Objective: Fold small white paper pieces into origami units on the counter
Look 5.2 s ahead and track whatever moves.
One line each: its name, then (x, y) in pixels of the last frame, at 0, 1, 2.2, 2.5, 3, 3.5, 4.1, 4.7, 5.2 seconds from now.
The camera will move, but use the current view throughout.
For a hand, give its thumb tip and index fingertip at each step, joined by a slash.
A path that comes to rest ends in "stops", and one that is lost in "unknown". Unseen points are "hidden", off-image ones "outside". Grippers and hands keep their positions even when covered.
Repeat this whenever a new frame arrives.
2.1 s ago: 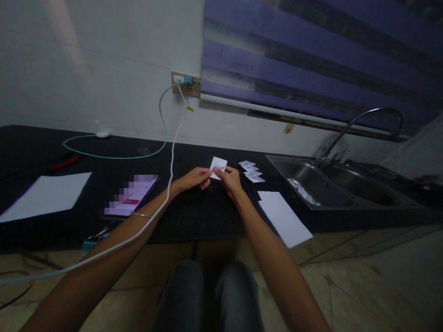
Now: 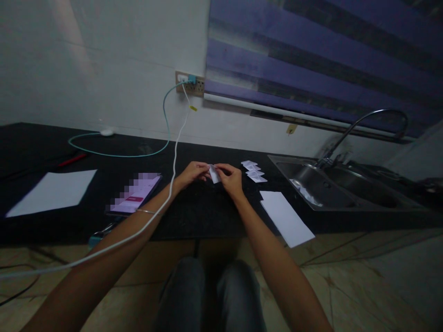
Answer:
right hand: (217, 169)/(214, 167) (211, 179)/(201, 174) (209, 172)/(211, 178) (213, 169)/(214, 174) (214, 170)/(214, 171) stops

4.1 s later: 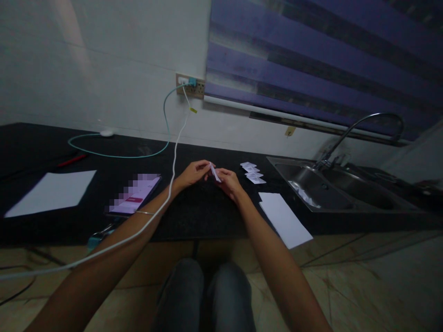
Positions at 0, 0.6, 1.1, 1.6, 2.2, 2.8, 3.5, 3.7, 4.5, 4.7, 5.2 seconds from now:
small white folded paper: (215, 172) (209, 177) (211, 181) (210, 184) (214, 171) (211, 170) (209, 166) (212, 166) (215, 170) (214, 169) (208, 164)
left hand: (213, 166)/(214, 168) (212, 170)/(212, 173) (214, 172)/(214, 169) (213, 173)/(210, 181) (212, 172)/(210, 179) (216, 171)/(214, 187) (212, 170)/(209, 183) (214, 172)/(210, 184) (217, 176)/(214, 182) (214, 175)/(213, 178) (214, 170)/(212, 175)
right hand: (214, 173)/(214, 172) (211, 173)/(211, 175) (211, 172)/(211, 172) (211, 172)/(216, 174) (218, 172)/(219, 166) (216, 172)/(213, 168) (213, 174)/(212, 165) (216, 172)/(214, 170) (220, 174)/(222, 168) (216, 174)/(222, 167) (211, 178)/(211, 162)

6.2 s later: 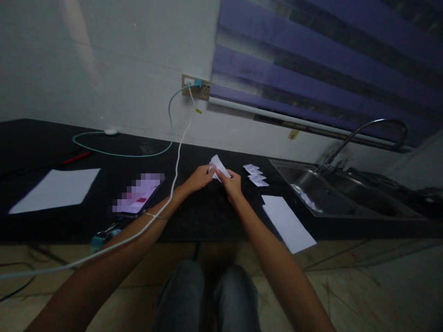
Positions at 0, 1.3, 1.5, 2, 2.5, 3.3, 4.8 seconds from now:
small white folded paper: (219, 167) (215, 165) (212, 163) (212, 161) (209, 159) (220, 164) (217, 164)
left hand: (217, 168)/(214, 178) (213, 163)/(204, 173) (211, 161)/(208, 167) (212, 160)/(211, 163) (208, 157)/(209, 160) (211, 162)/(211, 163) (214, 165)/(214, 158)
right hand: (216, 170)/(217, 172) (217, 170)/(217, 173) (217, 170)/(216, 174) (220, 166)/(221, 166) (220, 166)/(219, 165) (226, 165)/(225, 167) (224, 167)/(230, 167)

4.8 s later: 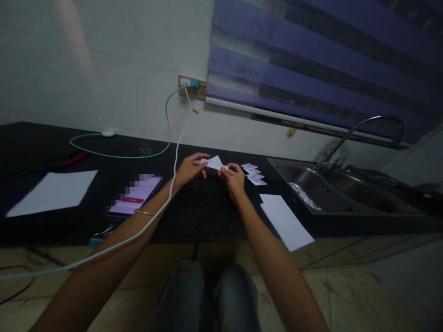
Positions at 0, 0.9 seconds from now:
left hand: (211, 165)/(211, 158) (207, 155)/(206, 173)

